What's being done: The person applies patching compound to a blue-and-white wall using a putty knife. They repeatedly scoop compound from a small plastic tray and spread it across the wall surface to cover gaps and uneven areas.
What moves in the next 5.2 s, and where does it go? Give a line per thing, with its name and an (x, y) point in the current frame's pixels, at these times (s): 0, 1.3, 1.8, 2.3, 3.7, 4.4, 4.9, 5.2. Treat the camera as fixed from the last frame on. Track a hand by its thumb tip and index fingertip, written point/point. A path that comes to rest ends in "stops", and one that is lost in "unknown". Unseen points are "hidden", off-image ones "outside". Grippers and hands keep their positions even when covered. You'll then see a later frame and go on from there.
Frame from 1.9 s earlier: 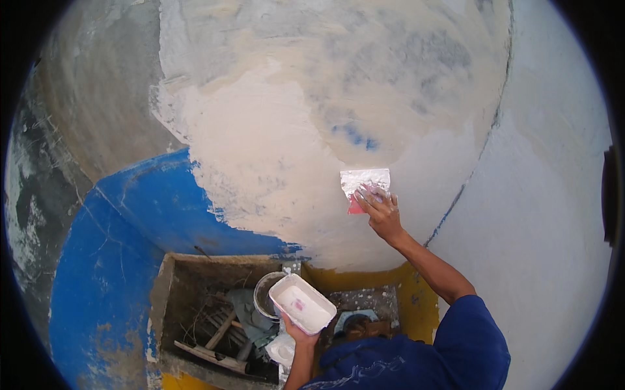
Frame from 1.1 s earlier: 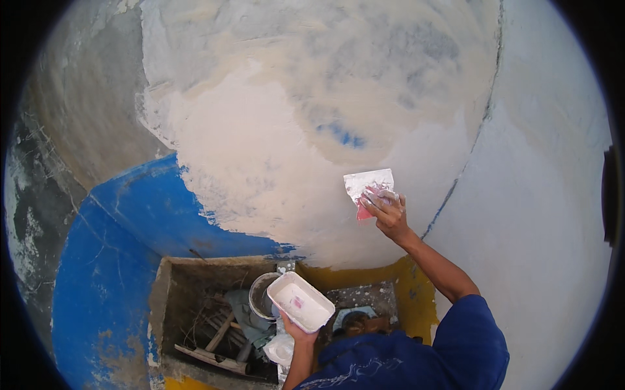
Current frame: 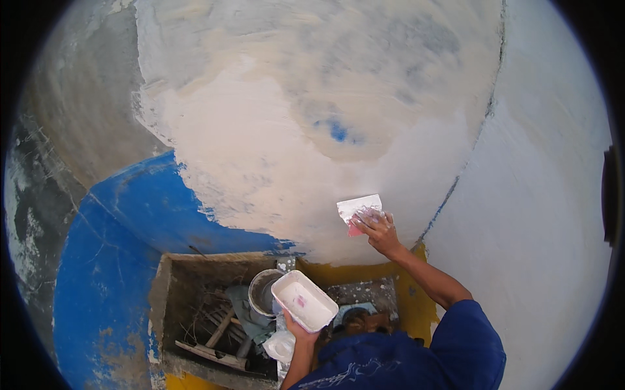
wide pink putty knife: (359, 212) (369, 170) (366, 189) (416, 119) (334, 181) (333, 164) (323, 191) (376, 133)
right hand: (373, 224)/(355, 214) (380, 185)/(361, 176) (378, 202)/(361, 193) (419, 145)/(422, 118) (343, 205)/(328, 184) (341, 191)/(327, 169) (334, 210)/(320, 191) (376, 164)/(372, 138)

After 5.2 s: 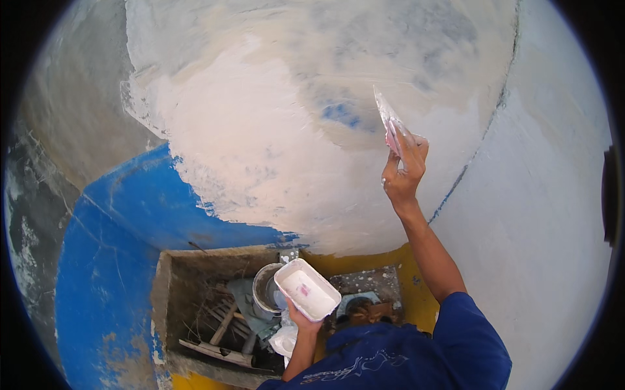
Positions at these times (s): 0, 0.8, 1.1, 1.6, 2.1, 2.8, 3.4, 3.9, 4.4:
wide pink putty knife: (392, 120) (330, 159) (380, 137) (370, 152) (353, 141) (334, 135) (354, 105) (413, 114) (356, 220)
right hand: (391, 153)/(388, 126) (335, 183)/(321, 161) (378, 170)/(372, 146) (370, 183)/(363, 159) (359, 175)/(345, 152) (335, 168)/(321, 143) (357, 140)/(343, 111) (405, 150)/(402, 123) (366, 235)/(359, 222)

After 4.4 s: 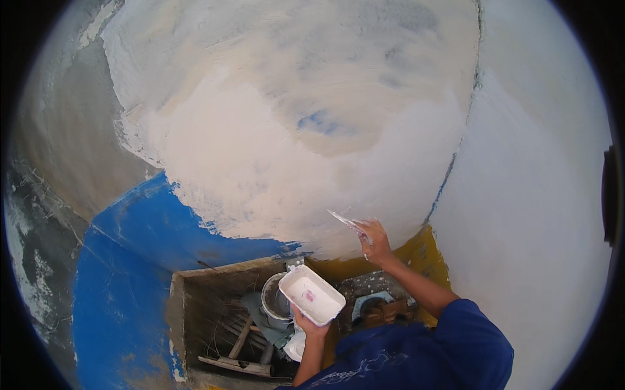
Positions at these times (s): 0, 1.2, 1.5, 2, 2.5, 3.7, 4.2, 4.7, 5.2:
wide pink putty knife: (350, 223) (374, 266) (376, 258) (381, 249) (362, 266) (380, 270) outside outside outside
small pink plastic compound tray: (311, 294) (368, 266) (368, 264) (367, 263) (355, 264) (369, 273) (362, 276) (346, 279) (349, 280)
left hand: (290, 304)/(304, 287) (348, 271)/(362, 258) (344, 269)/(358, 255) (341, 269)/(356, 248) (336, 275)/(348, 258) (346, 275)/(361, 264) (337, 280)/(353, 265) (325, 285)/(339, 273) unknown
right hand: (361, 236)/(352, 225) (383, 273)/(384, 268) (385, 264)/(386, 259) (389, 257)/(385, 246) (371, 270)/(372, 263) (379, 265)/(378, 263) outside outside outside

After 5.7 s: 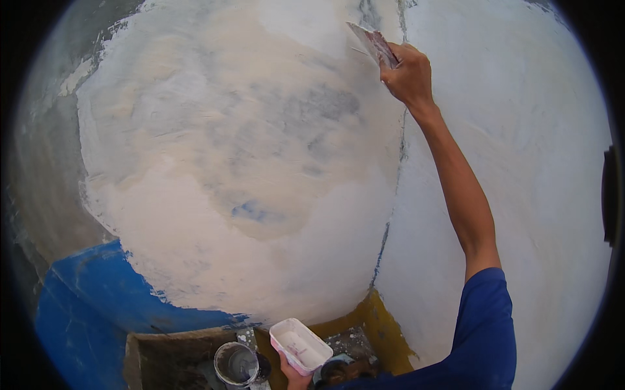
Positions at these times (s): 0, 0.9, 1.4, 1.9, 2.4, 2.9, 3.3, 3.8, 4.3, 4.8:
wide pink putty knife: (373, 45) (399, 38) (353, 27) (337, 33) (349, 24) (332, 75) (354, 70) (382, 65) (379, 56) (385, 122)
small pink plastic compound tray: (301, 346) (297, 349) (295, 350) (293, 348) (292, 353) (287, 349) (292, 351) (291, 347) (294, 348) hidden
right hand: (382, 61)/(379, 52) (391, 49)/(395, 55) (352, 42)/(358, 47) (343, 48)/(342, 36) (370, 33)/(359, 22) (352, 88)/(341, 73) outside (398, 85)/(385, 68) (401, 77)/(388, 60) (401, 139)/(389, 120)

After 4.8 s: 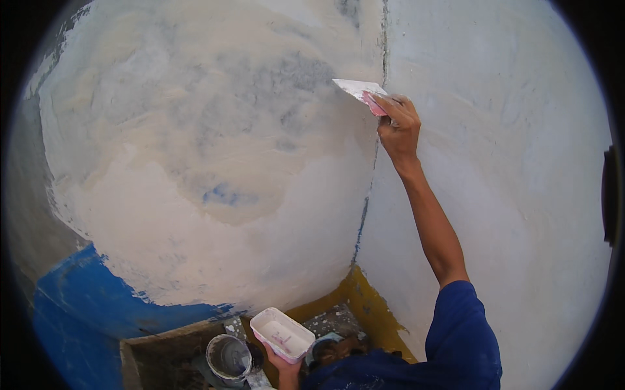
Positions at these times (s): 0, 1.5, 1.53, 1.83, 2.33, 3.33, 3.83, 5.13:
wide pink putty knife: (364, 94) (351, 75) (357, 59) (354, 72) (343, 96) (363, 122) (368, 57) (357, 116)
right hand: (381, 111)/(369, 92) (367, 92)/(356, 71) (373, 79)/(362, 57) (377, 80)/(364, 60) (355, 127)/(344, 105) (368, 153)/(360, 132) (383, 85)/(371, 62) (372, 138)/(359, 121)

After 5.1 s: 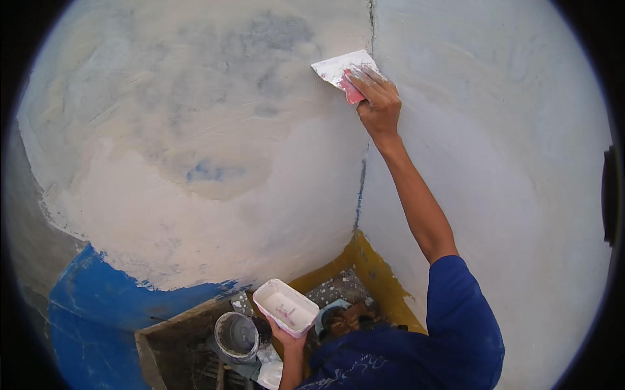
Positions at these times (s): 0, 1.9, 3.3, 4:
wide pink putty knife: (346, 73) (336, 151) (341, 111) (296, 177)
right hand: (365, 96)/(348, 78) (348, 168)/(337, 149) (348, 135)/(342, 112) (319, 192)/(295, 180)

